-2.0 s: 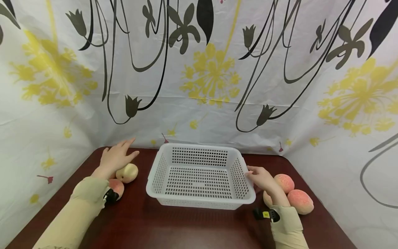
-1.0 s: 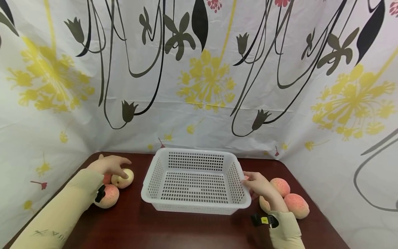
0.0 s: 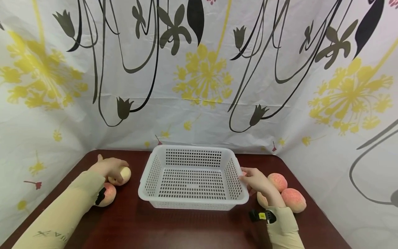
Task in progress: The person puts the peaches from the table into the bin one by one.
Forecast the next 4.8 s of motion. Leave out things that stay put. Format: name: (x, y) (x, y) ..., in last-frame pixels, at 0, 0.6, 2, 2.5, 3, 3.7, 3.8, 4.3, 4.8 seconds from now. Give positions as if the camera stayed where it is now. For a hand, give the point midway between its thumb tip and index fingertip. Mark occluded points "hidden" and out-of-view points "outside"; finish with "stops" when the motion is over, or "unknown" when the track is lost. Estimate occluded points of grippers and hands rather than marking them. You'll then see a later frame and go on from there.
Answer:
pale yellow peach: (120, 175) (119, 172) (126, 154) (146, 149) (164, 152) (182, 154) (184, 155) (198, 160) (211, 163)
left hand: (129, 173) (127, 171) (134, 153) (153, 149) (172, 151) (191, 154) (193, 155) (205, 160) (218, 163)

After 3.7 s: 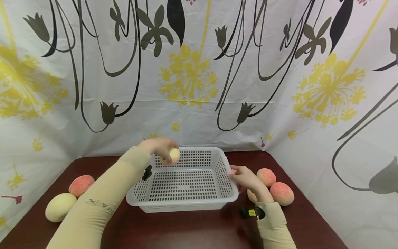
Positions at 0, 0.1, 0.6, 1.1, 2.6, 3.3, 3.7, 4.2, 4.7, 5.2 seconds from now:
pale yellow peach: (170, 156) (172, 157) (186, 161) (200, 163) (209, 168) stops
left hand: (179, 155) (181, 156) (194, 160) (207, 163) (216, 169) stops

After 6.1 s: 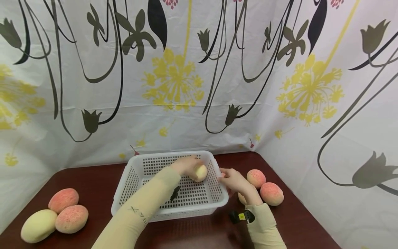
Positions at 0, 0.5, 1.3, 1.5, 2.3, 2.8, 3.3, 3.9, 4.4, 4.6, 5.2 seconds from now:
reddish pink peach: (63, 200) (63, 200) (63, 200) (63, 200) (62, 198) (62, 198) (64, 190) (66, 181) (76, 171) (79, 167) (91, 160)
left hand: (205, 171) (185, 152) (88, 173) (77, 183) (70, 192) (70, 194) unknown

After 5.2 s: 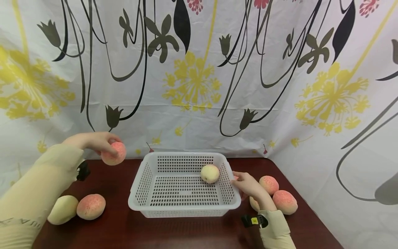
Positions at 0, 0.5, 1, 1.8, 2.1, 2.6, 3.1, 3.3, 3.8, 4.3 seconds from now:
reddish pink peach: (113, 153) (130, 152) (147, 154) (168, 166) (176, 168) (187, 170) (192, 173) stops
left hand: (124, 150) (140, 149) (156, 152) (178, 165) (185, 169) (196, 170) (200, 172) stops

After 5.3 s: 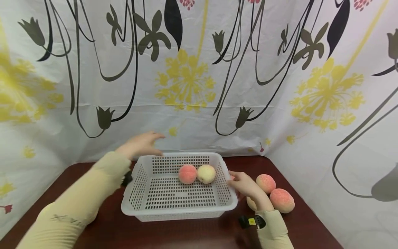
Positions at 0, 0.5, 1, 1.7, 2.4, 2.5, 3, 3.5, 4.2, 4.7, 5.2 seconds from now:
pink and cream speckled peach: (82, 212) (82, 212) (82, 212) (82, 212) (82, 212) (82, 212) (83, 212) (83, 212) (82, 202) (82, 190) (97, 175)
left hand: (168, 147) (103, 159) (70, 194) (84, 212) (91, 211) (92, 212) (93, 213) (93, 211) (91, 201) (92, 189) (108, 174)

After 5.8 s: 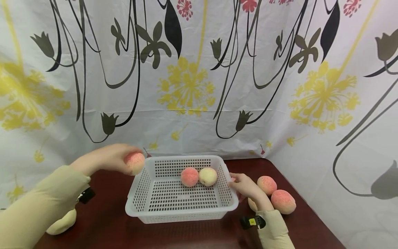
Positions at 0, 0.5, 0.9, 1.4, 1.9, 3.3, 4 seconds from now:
pink and cream speckled peach: (133, 163) (150, 160) (159, 160) (169, 168) (171, 172) (172, 177) (172, 177)
left hand: (142, 163) (157, 158) (166, 160) (176, 167) (177, 171) (180, 177) (179, 175)

